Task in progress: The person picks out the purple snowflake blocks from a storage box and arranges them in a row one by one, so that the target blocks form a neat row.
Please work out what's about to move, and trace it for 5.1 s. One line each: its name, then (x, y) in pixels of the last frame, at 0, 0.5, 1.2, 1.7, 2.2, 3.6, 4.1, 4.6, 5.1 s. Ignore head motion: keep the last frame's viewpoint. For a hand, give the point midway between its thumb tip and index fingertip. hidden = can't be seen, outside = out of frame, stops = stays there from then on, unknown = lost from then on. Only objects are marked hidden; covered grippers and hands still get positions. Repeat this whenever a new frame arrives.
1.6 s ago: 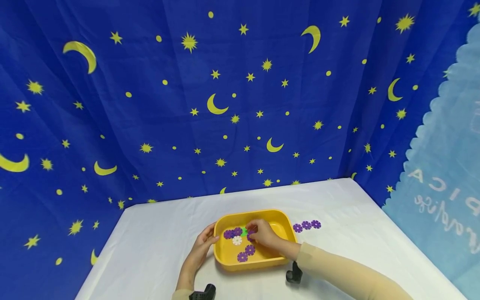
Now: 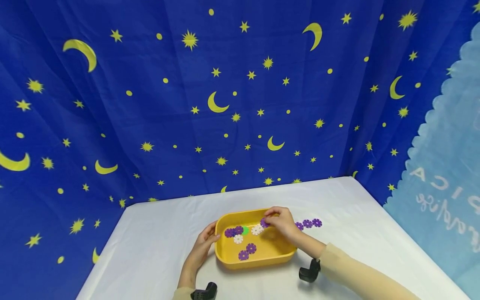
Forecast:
purple snowflake block: (265, 223) (277, 216) (297, 212) (308, 213) (318, 215) (326, 221) stops
right hand: (263, 219) (277, 212) (297, 208) (308, 209) (317, 212) (330, 214) (319, 210) (307, 208) (295, 209)

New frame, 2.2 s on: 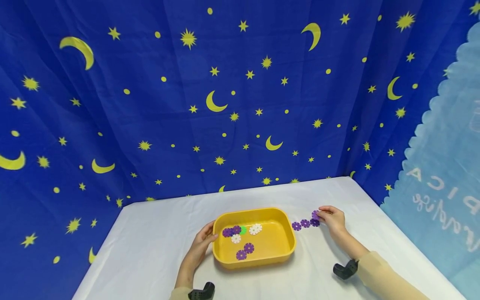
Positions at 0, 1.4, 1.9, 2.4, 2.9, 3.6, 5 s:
purple snowflake block: (316, 215) (323, 221) stops
right hand: (315, 211) (327, 214) (317, 210) (305, 208) (293, 209) (274, 213) (247, 230)

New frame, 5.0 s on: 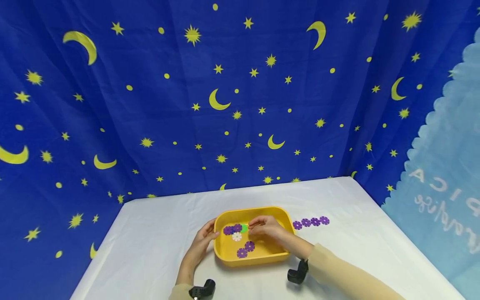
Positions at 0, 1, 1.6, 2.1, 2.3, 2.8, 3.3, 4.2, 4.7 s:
purple snowflake block: (250, 246) (250, 246) (250, 245) (250, 243) (250, 243) (248, 241) (250, 232) (262, 223) (273, 218)
right hand: (248, 228) (247, 242) (248, 244) (247, 240) (247, 239) (248, 235) (251, 227) (264, 219) (274, 214)

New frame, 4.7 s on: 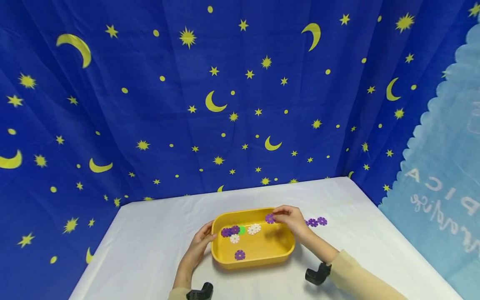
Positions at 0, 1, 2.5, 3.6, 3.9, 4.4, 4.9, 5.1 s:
purple snowflake block: (270, 219) (295, 211) (329, 218) stops
right hand: (272, 215) (296, 208) (330, 215) (336, 217) (334, 215) (321, 208) (308, 207) (301, 207)

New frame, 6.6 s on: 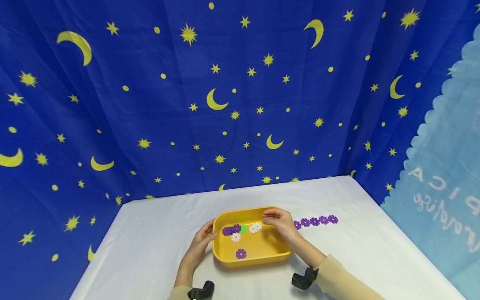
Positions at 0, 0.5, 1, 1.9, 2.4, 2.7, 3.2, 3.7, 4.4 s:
purple snowflake block: (241, 253) (241, 253) (241, 253) (241, 253) (243, 255) (244, 255) (246, 255) (245, 253) (246, 239)
right hand: (262, 217) (252, 224) (241, 235) (238, 252) (240, 256) (241, 258) (240, 256) (239, 248) (245, 230)

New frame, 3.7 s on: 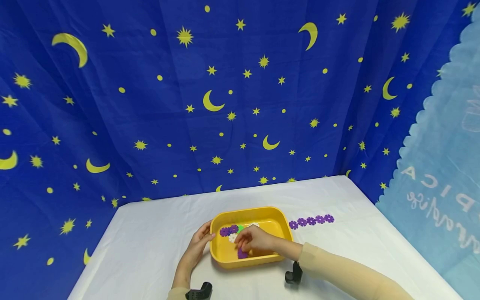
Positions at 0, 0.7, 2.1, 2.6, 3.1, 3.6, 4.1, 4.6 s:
purple snowflake block: (242, 253) (243, 239) (272, 220) (287, 211) (303, 209) (317, 210) (328, 210) (337, 214)
right hand: (237, 248) (242, 231) (273, 212) (289, 205) (304, 203) (319, 204) (332, 205) (338, 210)

